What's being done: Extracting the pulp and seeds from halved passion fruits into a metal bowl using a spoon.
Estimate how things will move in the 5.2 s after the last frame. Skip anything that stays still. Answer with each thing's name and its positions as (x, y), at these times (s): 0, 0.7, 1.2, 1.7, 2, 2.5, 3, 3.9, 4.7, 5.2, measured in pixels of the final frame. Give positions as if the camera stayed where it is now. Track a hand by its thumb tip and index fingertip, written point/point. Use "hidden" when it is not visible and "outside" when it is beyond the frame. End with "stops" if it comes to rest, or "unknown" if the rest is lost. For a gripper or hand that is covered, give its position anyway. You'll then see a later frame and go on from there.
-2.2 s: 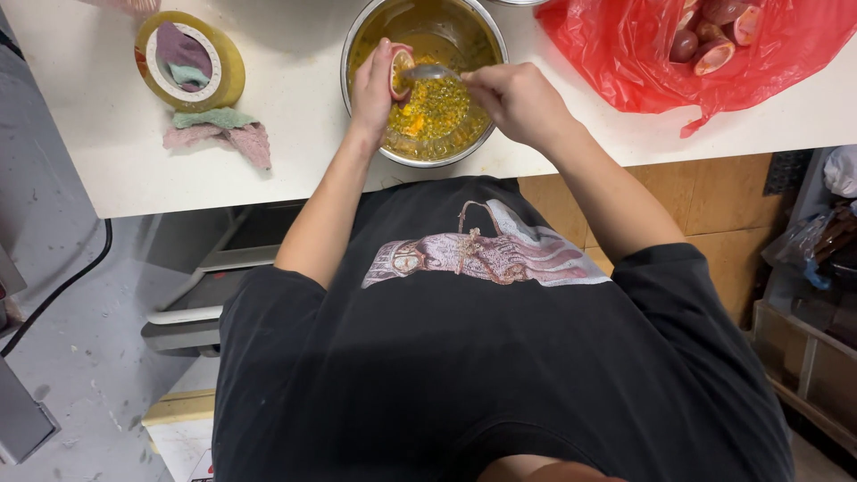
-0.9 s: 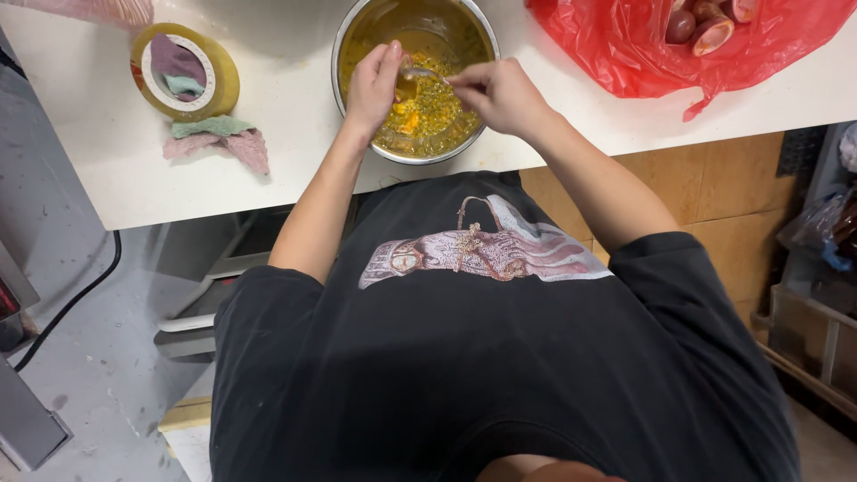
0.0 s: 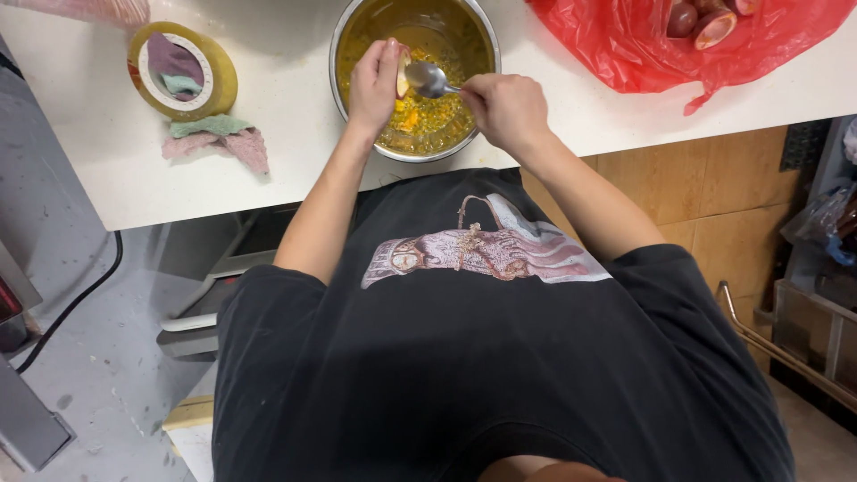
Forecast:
metal spoon: (434, 83) (440, 92) (450, 87) (451, 85) (436, 90) (434, 94) (449, 106) (470, 127) (502, 49) (457, 74)
purple passion fruit half: (402, 72) (397, 69) (396, 71) (394, 76) (400, 76) (398, 78) (365, 62) hidden hidden hidden
purple passion fruit half: hidden hidden hidden hidden hidden hidden hidden hidden (437, 51) (431, 85)
left hand: (391, 43)/(406, 53) (379, 37)/(404, 54) (371, 37)/(398, 67) (374, 42)/(398, 60) (383, 44)/(407, 62) (374, 45)/(401, 61) (356, 38)/(365, 39) unknown
right hand: (462, 97)/(465, 96) (469, 103)/(469, 100) (479, 102)/(479, 97) (481, 98)/(480, 94) (464, 101)/(464, 97) (460, 99)/(463, 99) (472, 113)/(473, 113) (487, 127)/(485, 126) (533, 77)/(525, 71) (502, 103)/(501, 98)

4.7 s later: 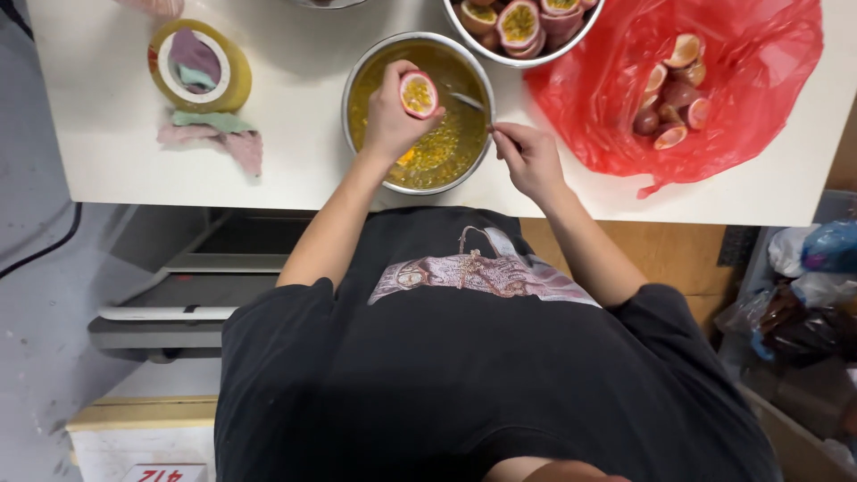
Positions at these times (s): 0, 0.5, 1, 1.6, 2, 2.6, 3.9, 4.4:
metal spoon: (474, 107) (431, 118) (432, 124) (423, 133) (427, 145) (423, 147) (429, 150) (425, 139)
purple passion fruit half: (418, 95) (408, 123) (407, 132) (406, 129) (410, 131) (407, 130) (404, 138) (406, 138)
left hand: (444, 110)/(416, 72) (425, 142)/(412, 100) (421, 149)/(414, 109) (415, 143)/(414, 108) (413, 148)/(417, 115) (413, 144)/(413, 109) (413, 160)/(408, 121) (414, 164)/(412, 120)
right hand: (496, 136)/(491, 129) (466, 151)/(466, 146) (470, 154)/(468, 150) (458, 162)/(460, 159) (449, 157)/(448, 161) (436, 166)/(439, 165) (445, 162)/(444, 173) (449, 155)/(445, 172)

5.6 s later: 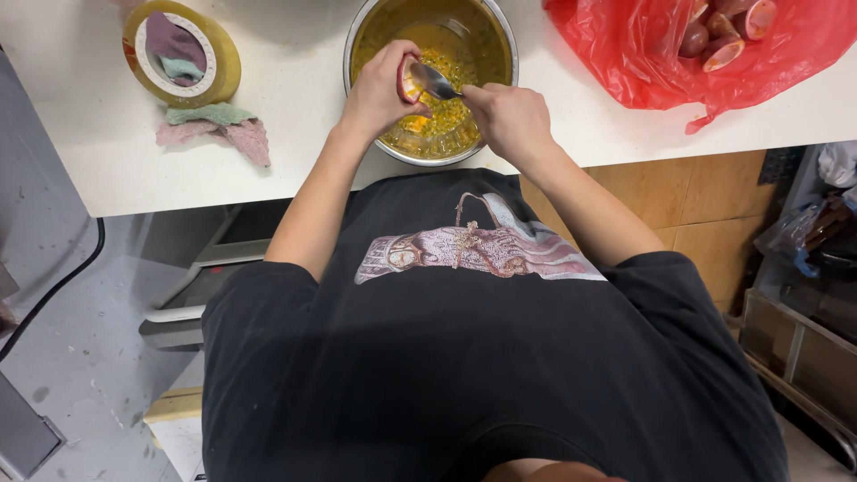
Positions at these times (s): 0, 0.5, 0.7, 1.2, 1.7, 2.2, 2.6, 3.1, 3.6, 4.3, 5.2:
metal spoon: (439, 84) (439, 96) (441, 83) (449, 90) (445, 93) (446, 92) (443, 91) (441, 98) (464, 92) (400, 96) (380, 88)
purple passion fruit half: (410, 79) (415, 84) (411, 75) (411, 74) (420, 83) (422, 81) (417, 79) (417, 75) (404, 67) (354, 75) (352, 69)
left hand: (433, 114)/(417, 53) (433, 121)/(422, 59) (432, 115)/(418, 53) (422, 114)/(416, 49) (427, 118)/(428, 61) (433, 120)/(427, 57) (429, 118)/(422, 57) (431, 116)/(421, 51) (433, 113)/(407, 45) (363, 113)/(349, 45) (367, 118)/(345, 42)
right hand: (469, 104)/(467, 99) (458, 114)/(454, 109) (478, 99)/(476, 96) (475, 104)/(480, 105) (470, 106)/(470, 101) (472, 103)/(474, 101) (462, 104)/(464, 108) (464, 111)/(460, 132) (484, 107)/(481, 107) (429, 115)/(426, 105) (409, 108)/(406, 99)

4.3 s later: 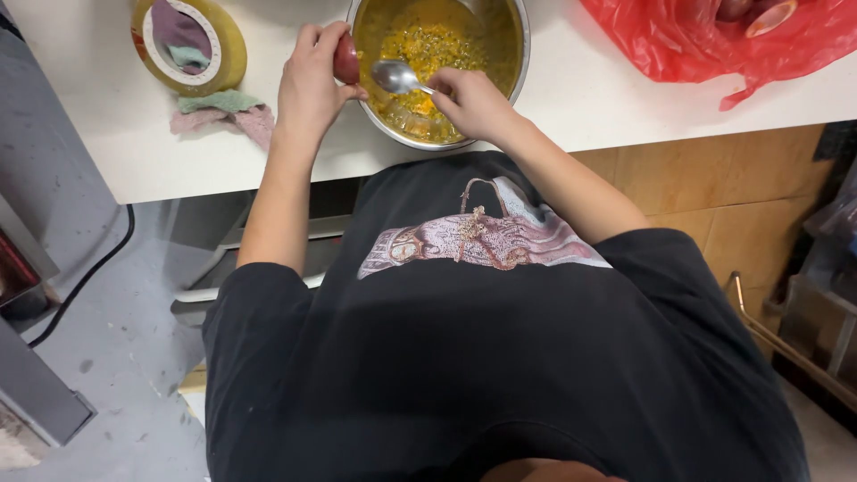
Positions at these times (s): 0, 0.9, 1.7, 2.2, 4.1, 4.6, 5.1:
metal spoon: (403, 79) (382, 71) (393, 78) (396, 77) outside (538, 15) (487, 24)
purple passion fruit half: (347, 59) (342, 54) (337, 56) (329, 54) outside outside outside
reddish-brown passion fruit half: hidden hidden hidden hidden hidden (484, 22) (458, 27)
left hand: (365, 98)/(346, 26) (368, 103)/(341, 24) (368, 97)/(334, 23) (369, 98)/(328, 19) outside (503, 38)/outside (476, 44)/outside
right hand: (434, 98)/(430, 88) (413, 91)/(410, 81) (419, 94)/(417, 87) (419, 94)/(418, 89) outside (558, 56)/(544, 48) (523, 52)/(515, 36)

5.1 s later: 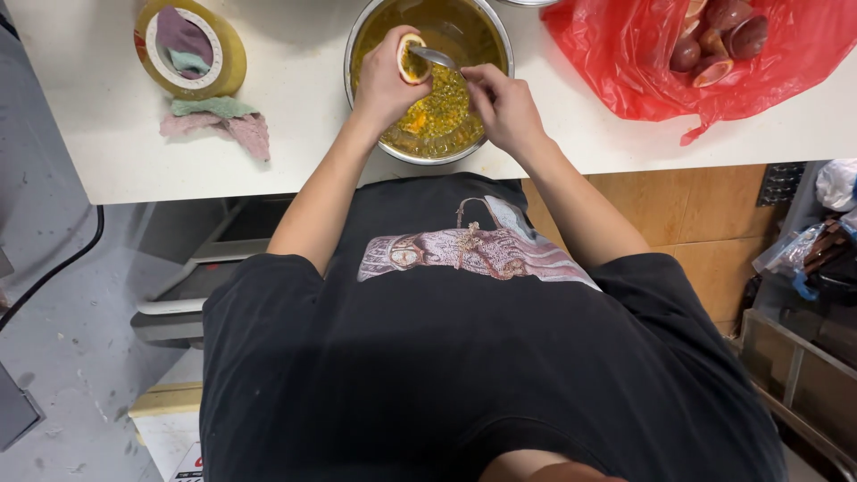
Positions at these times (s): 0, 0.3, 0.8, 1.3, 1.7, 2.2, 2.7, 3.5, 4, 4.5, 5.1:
metal spoon: (439, 59) (440, 56) (440, 68) (433, 86) (432, 86) (437, 84) (434, 90) (440, 101) stops
reddish-brown passion fruit half: (412, 59) (414, 60) (408, 67) (410, 78) (411, 78) (414, 75) (415, 78) (416, 93) (417, 92) stops
left hand: (430, 76)/(415, 32) (431, 76)/(417, 35) (425, 84)/(412, 42) (421, 94)/(415, 58) (416, 98)/(414, 61) (418, 96)/(417, 58) (420, 98)/(420, 58) (413, 116)/(414, 78) (418, 118)/(417, 78) (419, 105)/(422, 71) (427, 99)/(429, 70)
right hand: (471, 87)/(465, 72) (470, 85)/(465, 73) (477, 93)/(468, 83) (465, 101)/(459, 91) (455, 101)/(449, 94) (462, 96)/(460, 90) (459, 111)/(458, 105) (476, 116)/(471, 115) (462, 111)/(465, 111) (458, 109)/(457, 119) (457, 116)/(453, 129)

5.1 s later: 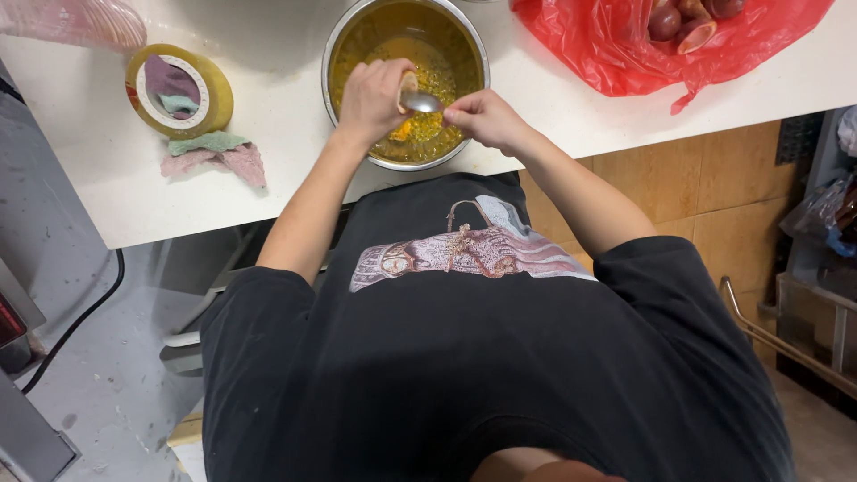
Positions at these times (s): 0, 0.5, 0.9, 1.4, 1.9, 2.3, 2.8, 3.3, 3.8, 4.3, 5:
metal spoon: (427, 103) (427, 100) (434, 93) (430, 105) (380, 118) (365, 122) (366, 123) (364, 124) (361, 128) (356, 127) (372, 92)
reddish-brown passion fruit half: (406, 91) (404, 85) (408, 88) (366, 103) (339, 115) (331, 118) (331, 117) (328, 119) (328, 119) (320, 119) (296, 108)
left hand: (413, 102)/(410, 73) (420, 104)/(409, 65) (418, 103)/(411, 69) (384, 122)/(364, 75) (347, 134)/(324, 98) (346, 138)/(320, 97) (349, 139)/(323, 101) (345, 139)/(321, 99) (342, 139)/(318, 99) (338, 140)/(313, 98) (316, 122)/(282, 78)
right hand: (445, 114)/(444, 127) (443, 113)/(444, 113) (453, 108)/(455, 104) (450, 118)/(454, 116) (401, 129)/(403, 124) (386, 135)/(385, 130) (385, 136)/(384, 131) (384, 140)/(386, 140) (380, 144)/(379, 141) (378, 142)/(374, 139) (392, 112)/(395, 113)

